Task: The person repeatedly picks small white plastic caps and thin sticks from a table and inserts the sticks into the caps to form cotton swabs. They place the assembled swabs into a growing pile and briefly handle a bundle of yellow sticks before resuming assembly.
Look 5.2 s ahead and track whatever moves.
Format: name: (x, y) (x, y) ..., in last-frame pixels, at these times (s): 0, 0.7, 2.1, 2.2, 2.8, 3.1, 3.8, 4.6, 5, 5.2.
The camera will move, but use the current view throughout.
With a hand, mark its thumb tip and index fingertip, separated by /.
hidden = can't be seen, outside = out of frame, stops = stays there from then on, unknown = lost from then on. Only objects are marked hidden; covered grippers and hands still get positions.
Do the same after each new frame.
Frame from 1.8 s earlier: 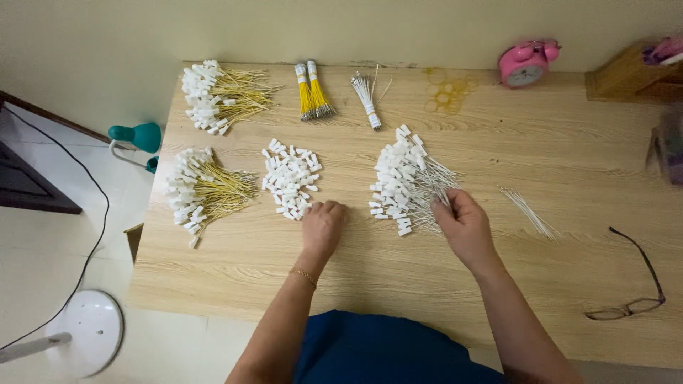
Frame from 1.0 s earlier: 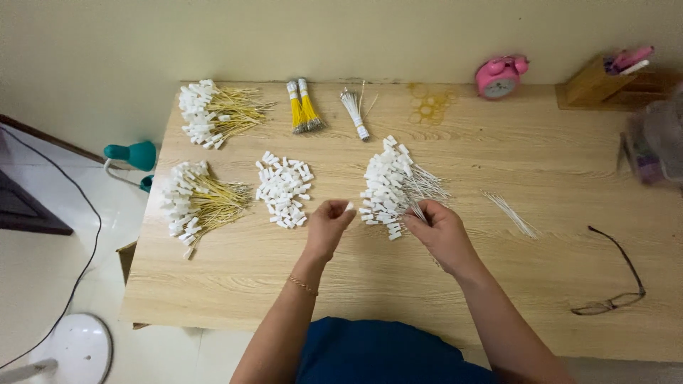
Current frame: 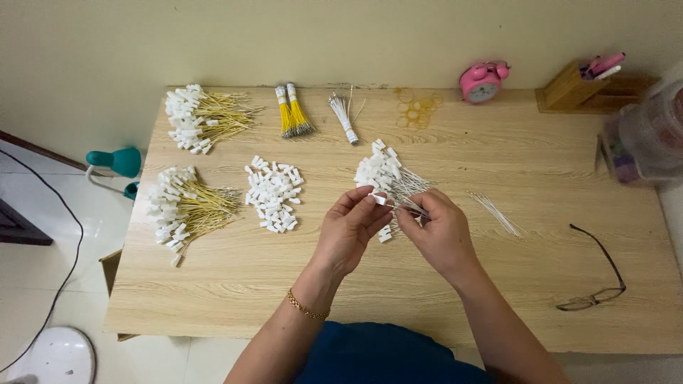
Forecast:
handful of thin white sticks: (414, 208) (410, 208) (409, 195) (412, 197) (413, 200) (412, 199) (401, 200) (400, 186) (404, 196) (406, 202)
small white plastic cap: hidden hidden hidden hidden hidden hidden hidden hidden (366, 197) (386, 196)
left hand: (368, 198)/(371, 189) (374, 204)/(374, 196) (371, 201)/(373, 191) (381, 202)/(384, 193) (372, 201)/(375, 192) (373, 203)/(377, 194) (375, 202)/(381, 194) (299, 224)/(298, 222) (360, 203)/(364, 197) (382, 201)/(387, 195)
right hand: (398, 213)/(404, 208) (398, 210)/(403, 206) (397, 200)/(398, 199) (400, 201)/(400, 201) (398, 208)/(399, 206) (399, 208)/(400, 206) (389, 205)/(393, 204) (395, 192)/(395, 190) (396, 201)/(395, 202) (397, 207)/(397, 207)

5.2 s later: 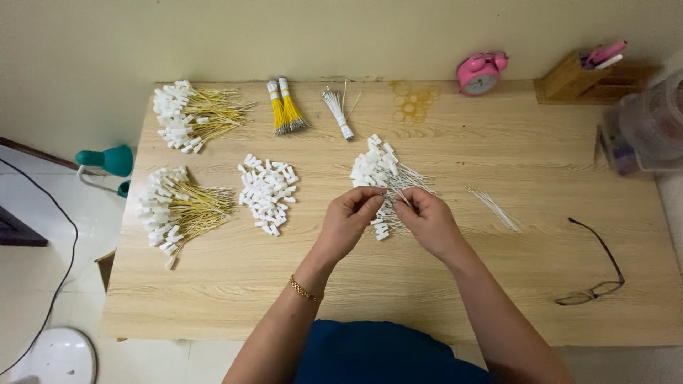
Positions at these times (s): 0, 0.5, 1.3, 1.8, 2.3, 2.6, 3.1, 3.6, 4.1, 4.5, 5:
handful of thin white sticks: (404, 199) (405, 201) (413, 204) (404, 207) (399, 205) (390, 206) (406, 194) (406, 205) (401, 204) (409, 209) (407, 209)
left hand: (380, 199)/(385, 193) (382, 201)/(386, 204) (370, 199)/(373, 197) (373, 202)/(378, 201) (371, 200)/(375, 199) (338, 201)/(329, 193) (299, 209)/(295, 209) (377, 205)/(379, 202) (380, 207)/(384, 208) (368, 207)/(367, 199) (365, 207)/(374, 202)
right hand: (395, 206)/(395, 205) (395, 207)/(393, 207) (398, 206)/(398, 208) (391, 212)/(394, 213) (388, 208)/(389, 211) (388, 210)/(390, 210) (400, 202)/(403, 192) (393, 210)/(393, 211) (392, 209)/(392, 209) (396, 210)/(394, 209) (395, 215)/(399, 213)

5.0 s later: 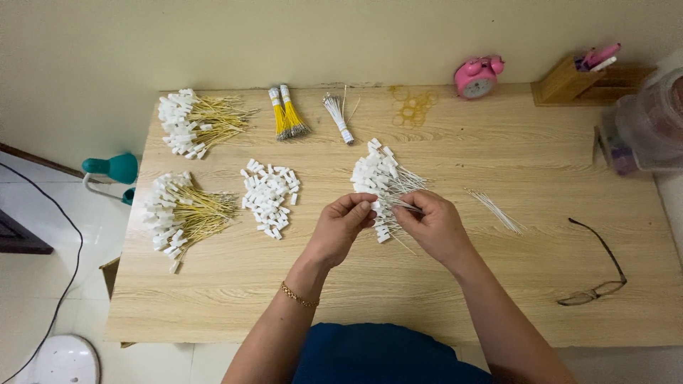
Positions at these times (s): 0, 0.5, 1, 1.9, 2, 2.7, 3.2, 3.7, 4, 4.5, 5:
handful of thin white sticks: (407, 206) (408, 206) (393, 207) (398, 204) (400, 201) (399, 205) (398, 206) (405, 207) (400, 210) (398, 208) (393, 206)
left hand: (366, 205)/(374, 200) (368, 206)/(378, 201) (373, 207)/(377, 206) (306, 204)/(297, 197) (301, 206)/(294, 201) (370, 206)/(370, 200) (372, 207)/(375, 204) (366, 203)/(367, 192) stops
right hand: (395, 211)/(399, 210) (393, 212)/(397, 213) (387, 214)/(391, 210) (394, 206)/(393, 201) (396, 204)/(395, 200) (390, 209)/(388, 205) (386, 212)/(387, 210) (394, 211)/(393, 207) (386, 217)/(392, 212) (385, 214)/(391, 210) (381, 210)/(385, 208)

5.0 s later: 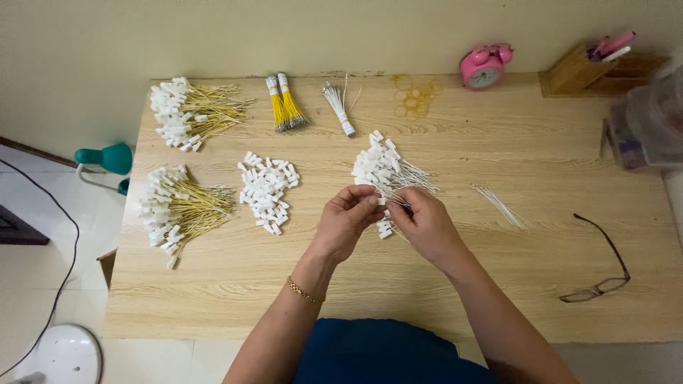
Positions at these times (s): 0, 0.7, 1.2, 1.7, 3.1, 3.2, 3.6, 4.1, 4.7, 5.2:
left hand: (372, 200)/(374, 191) (302, 193)/(302, 180) (309, 201)/(309, 190) (370, 187)/(374, 179) (369, 193)/(371, 189) (369, 195)/(371, 190) (369, 194)/(369, 189) (328, 186)/(322, 171) (304, 199)/(306, 195) (379, 196)/(382, 190)
right hand: (389, 206)/(393, 204) (394, 208)/(394, 206) (403, 192)/(402, 192) (396, 203)/(398, 199) (391, 204)/(395, 202) (393, 202)/(396, 198) (389, 201)/(393, 197) (398, 215)/(400, 214) (395, 198)/(393, 194) (396, 201)/(396, 198)

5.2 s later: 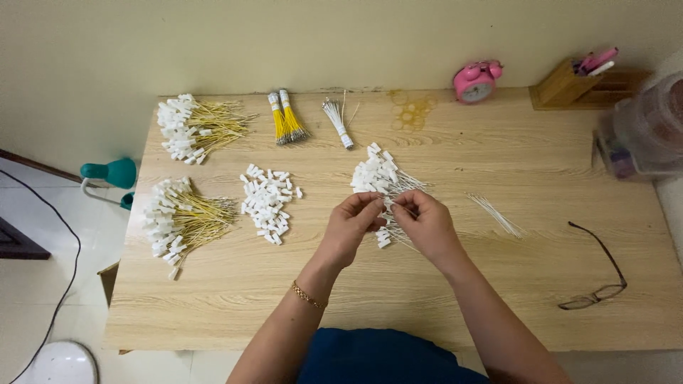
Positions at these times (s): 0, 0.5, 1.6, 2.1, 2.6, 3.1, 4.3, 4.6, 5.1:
left hand: (377, 203)/(380, 198) (381, 206)/(386, 203) (370, 199)/(375, 201) (369, 200)/(373, 204) (335, 197)/(320, 188) (307, 200)/(310, 194) (373, 210)/(378, 204) stops

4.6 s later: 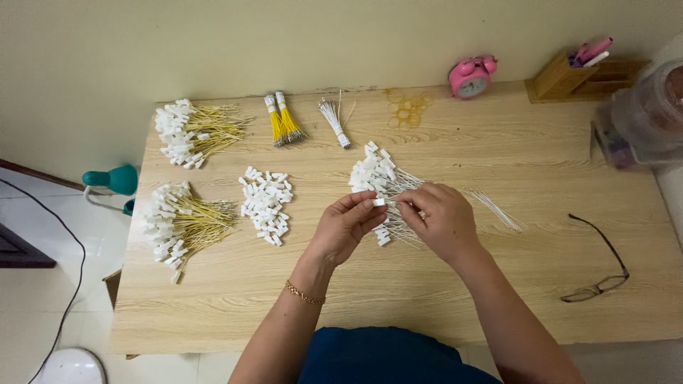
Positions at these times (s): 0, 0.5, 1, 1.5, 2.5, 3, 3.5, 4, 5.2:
small bunch of thin white sticks: (495, 209) (495, 209) (495, 209) (495, 209) (484, 192) (496, 184) (455, 199) (408, 215) (402, 215)
left hand: (367, 202)/(374, 196) (370, 204)/(377, 198) (366, 199)/(372, 193) (369, 197)/(375, 191) (367, 197)/(365, 187) (352, 213)/(350, 204) (392, 213)/(393, 200) (272, 237)/(252, 228) (352, 221)/(351, 215)
right hand: (399, 207)/(402, 202) (396, 208)/(402, 206) (397, 203)/(401, 201) (392, 202)/(398, 200) (480, 197)/(488, 195) (486, 190)/(490, 193) (393, 244)/(399, 248) (414, 225)/(415, 228) (393, 223)/(393, 218)

